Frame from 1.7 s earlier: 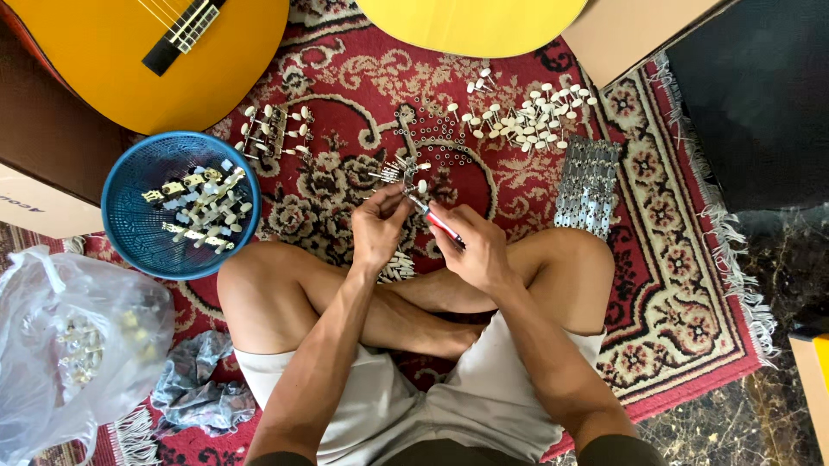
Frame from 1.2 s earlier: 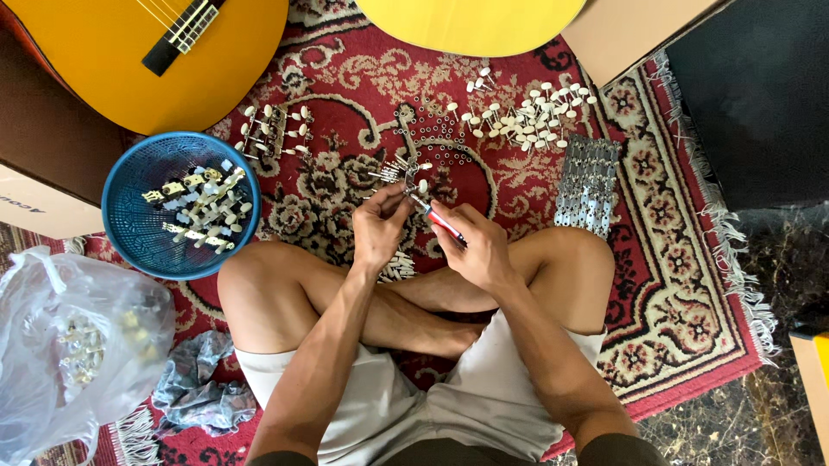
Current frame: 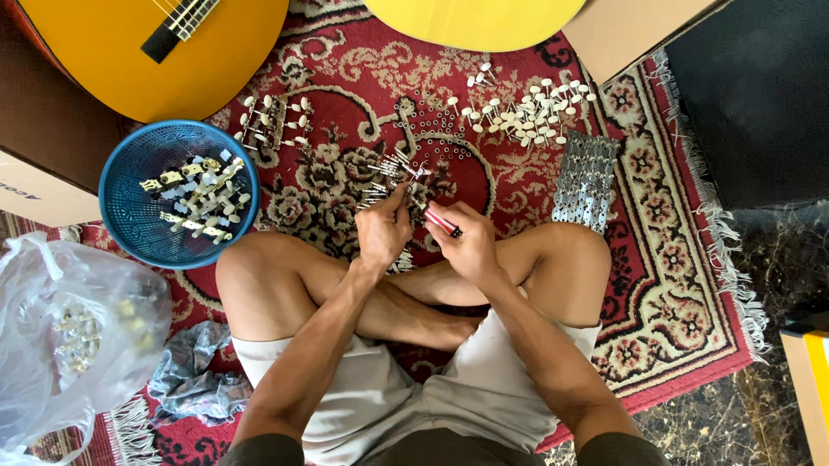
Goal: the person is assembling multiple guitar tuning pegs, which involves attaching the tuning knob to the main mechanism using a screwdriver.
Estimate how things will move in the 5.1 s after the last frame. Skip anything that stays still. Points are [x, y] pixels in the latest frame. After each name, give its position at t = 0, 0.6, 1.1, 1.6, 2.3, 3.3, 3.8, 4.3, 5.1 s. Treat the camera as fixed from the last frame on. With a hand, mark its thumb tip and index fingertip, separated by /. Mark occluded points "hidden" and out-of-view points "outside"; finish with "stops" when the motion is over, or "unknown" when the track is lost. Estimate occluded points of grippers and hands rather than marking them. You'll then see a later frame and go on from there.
red and white screwdriver: [438, 219] [485, 201] [457, 196] [471, 204] [467, 198] [487, 210] stops
metal tuner plate with white knobs: [413, 185] [428, 190] [371, 173] [364, 171] [350, 174] [347, 178] [355, 194] [339, 181] [360, 174]
left hand: [402, 202]/[410, 186] [421, 204]/[423, 196] [369, 190]/[374, 183] [362, 178]/[366, 178] [354, 179]/[362, 182] [353, 195]/[360, 190] [350, 199]/[355, 197] [337, 187]/[341, 190] [357, 183]/[361, 182]
right hand: [429, 222]/[425, 204] [460, 200]/[457, 195] [458, 199]/[459, 193] [473, 211]/[471, 201] [465, 208]/[473, 193] [444, 246]/[455, 247] [454, 274]/[467, 268] [440, 251]/[443, 248] [456, 241]/[461, 238]

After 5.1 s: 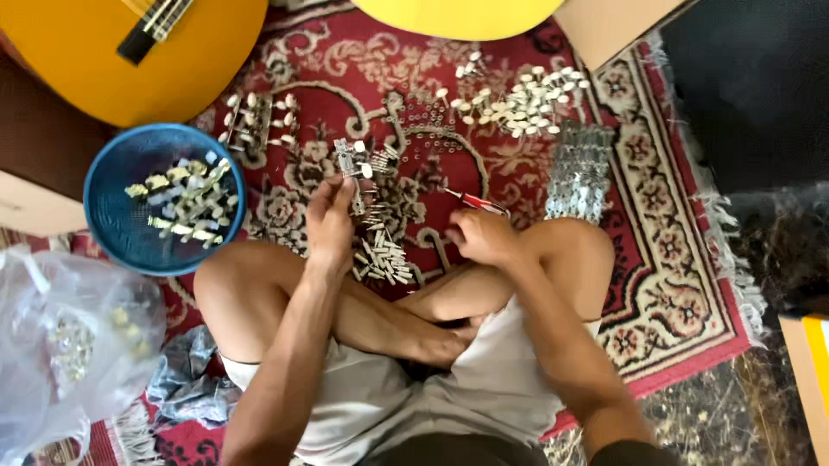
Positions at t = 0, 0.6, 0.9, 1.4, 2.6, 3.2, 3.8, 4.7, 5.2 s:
metal tuner plate with white knobs: [348, 171] [367, 150] [366, 142] [360, 145] [354, 137] [346, 138] [366, 142] [415, 159] [421, 166]
left hand: [346, 180]/[350, 179] [365, 159]/[365, 156] [360, 146]/[367, 151] [360, 151]/[365, 152] [353, 150]/[354, 140] [351, 153]/[348, 141] [369, 157]/[366, 140] [422, 200]/[421, 156] [425, 204]/[424, 164]
right hand: [450, 236]/[455, 232] [528, 145]/[529, 141] [499, 154]/[498, 151] [483, 169]/[489, 153] [474, 177]/[474, 175] [477, 165]/[480, 161] [482, 126]/[492, 122] [439, 188]/[430, 181] [434, 189]/[430, 182]

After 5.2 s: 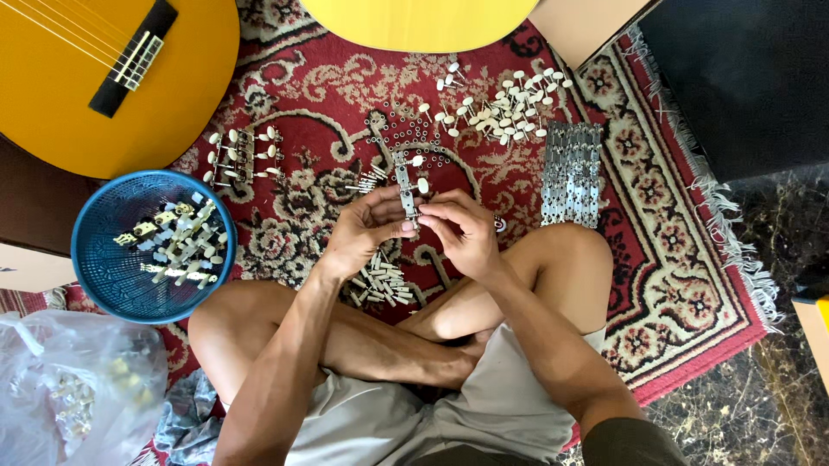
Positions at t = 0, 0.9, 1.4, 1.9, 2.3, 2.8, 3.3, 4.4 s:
metal tuner plate with white knobs: [405, 190] [411, 206] [409, 199] [408, 203] [410, 194] [408, 195] [410, 196] [310, 148]
white tuning knob with metal shaft: [421, 217] [420, 233] [424, 229] [424, 236] [425, 225] [425, 224] [427, 224] [344, 163]
left hand: [414, 228]/[409, 188] [410, 248]/[415, 215] [412, 237]/[413, 195] [410, 237]/[413, 195] [412, 235]/[414, 191] [410, 236]/[407, 199] [410, 237]/[404, 201] [334, 183]/[319, 154]
right hand: [420, 214]/[416, 208] [424, 235]/[417, 232] [431, 232]/[430, 232] [433, 238]/[428, 242] [431, 226]/[424, 219] [428, 224]/[421, 216] [430, 229]/[425, 217] [426, 228]/[429, 219]

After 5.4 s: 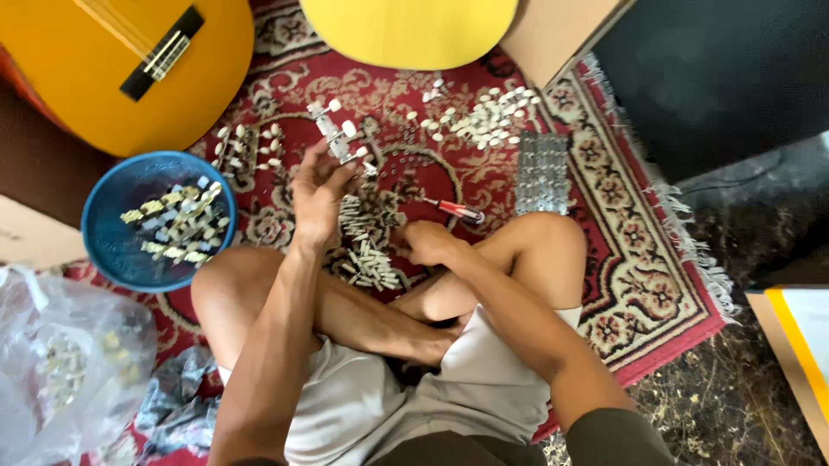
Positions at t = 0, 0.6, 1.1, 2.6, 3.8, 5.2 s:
metal tuner plate with white knobs: [333, 135] [312, 126] [313, 131] [376, 159] [344, 147] [343, 154]
white tuning knob with metal shaft: [360, 153] [345, 142] [344, 147] [400, 177] [369, 161] [367, 167]
left hand: [351, 167]/[334, 140] [334, 160]/[314, 131] [335, 164]/[317, 139] [387, 194]/[380, 162] [363, 180]/[350, 151] [362, 185]/[343, 160]
right hand: [396, 254]/[398, 245] [397, 250]/[400, 243] [389, 179]/[389, 178] [401, 196]/[399, 191] [416, 177]/[415, 170] [415, 214]/[415, 208]

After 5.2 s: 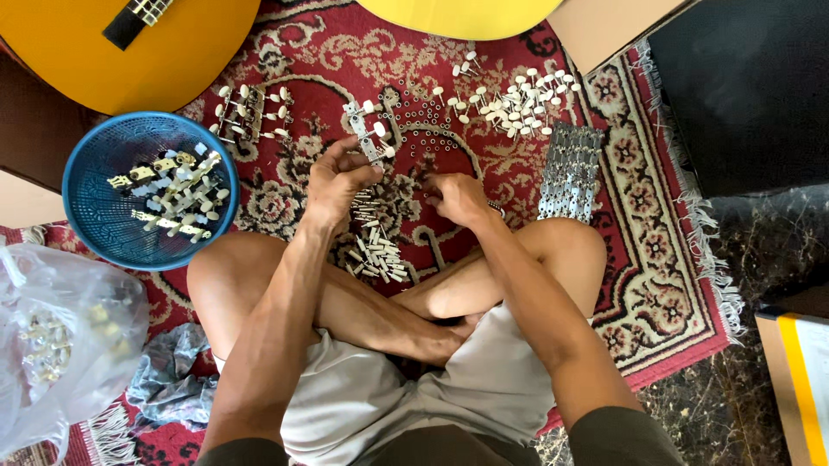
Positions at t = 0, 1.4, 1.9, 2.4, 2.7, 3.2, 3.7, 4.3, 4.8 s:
metal tuner plate with white knobs: [363, 135] [407, 159] [398, 158] [405, 155] [406, 155] [402, 166] [401, 170] [391, 161] [391, 162]
white tuning knob with metal shaft: [389, 151] [428, 179] [422, 179] [430, 181] [432, 182] [425, 183] [422, 181] [413, 173] [414, 175]
left hand: [382, 173]/[362, 140] [417, 201]/[404, 165] [407, 177]/[400, 167] [411, 179]/[407, 166] [414, 179]/[409, 168] [411, 179]/[402, 170] [406, 179]/[395, 171] [398, 171]/[387, 162] [399, 174]/[388, 166]
right hand: [431, 200]/[432, 193] [422, 189]/[418, 188] [415, 194]/[408, 193] [414, 197]/[427, 191] [416, 195]/[421, 190] [417, 196]/[417, 194] [433, 175]/[432, 182] [432, 193]/[428, 189] [427, 199]/[426, 193]

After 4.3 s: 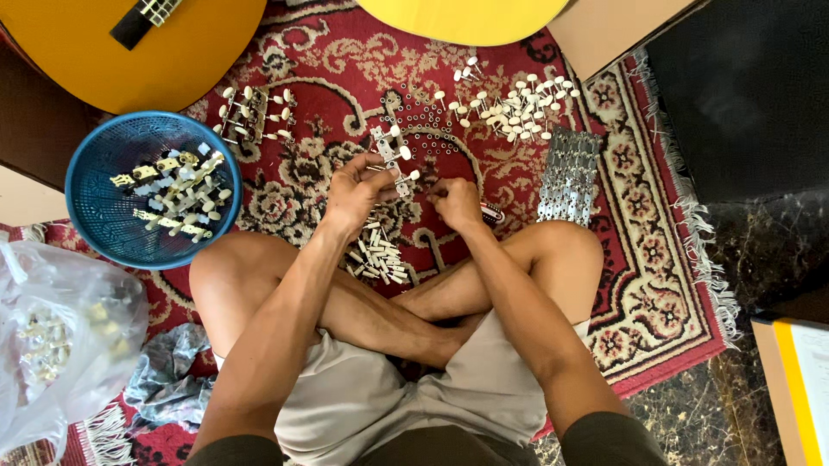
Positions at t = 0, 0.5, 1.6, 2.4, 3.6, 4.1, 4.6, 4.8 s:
red and white screwdriver: [491, 212] [491, 212] [491, 212] [471, 181] [425, 181] [424, 181] [417, 190] [427, 190]
metal tuner plate with white knobs: [391, 163] [392, 164] [398, 161] [393, 168] [404, 179] [403, 180] [394, 172] [382, 150]
left hand: [398, 173]/[387, 164] [399, 175]/[388, 167] [406, 182]/[397, 171] [401, 177]/[391, 170] [406, 192]/[404, 181] [405, 192]/[404, 182] [402, 185]/[399, 176] [388, 174]/[383, 163]
right hand: [431, 196]/[428, 192] [427, 202]/[425, 195] [411, 199]/[410, 193] [469, 198]/[476, 180] [425, 195]/[446, 157] [422, 194]/[444, 156] [433, 200]/[435, 171] [438, 200]/[438, 184]

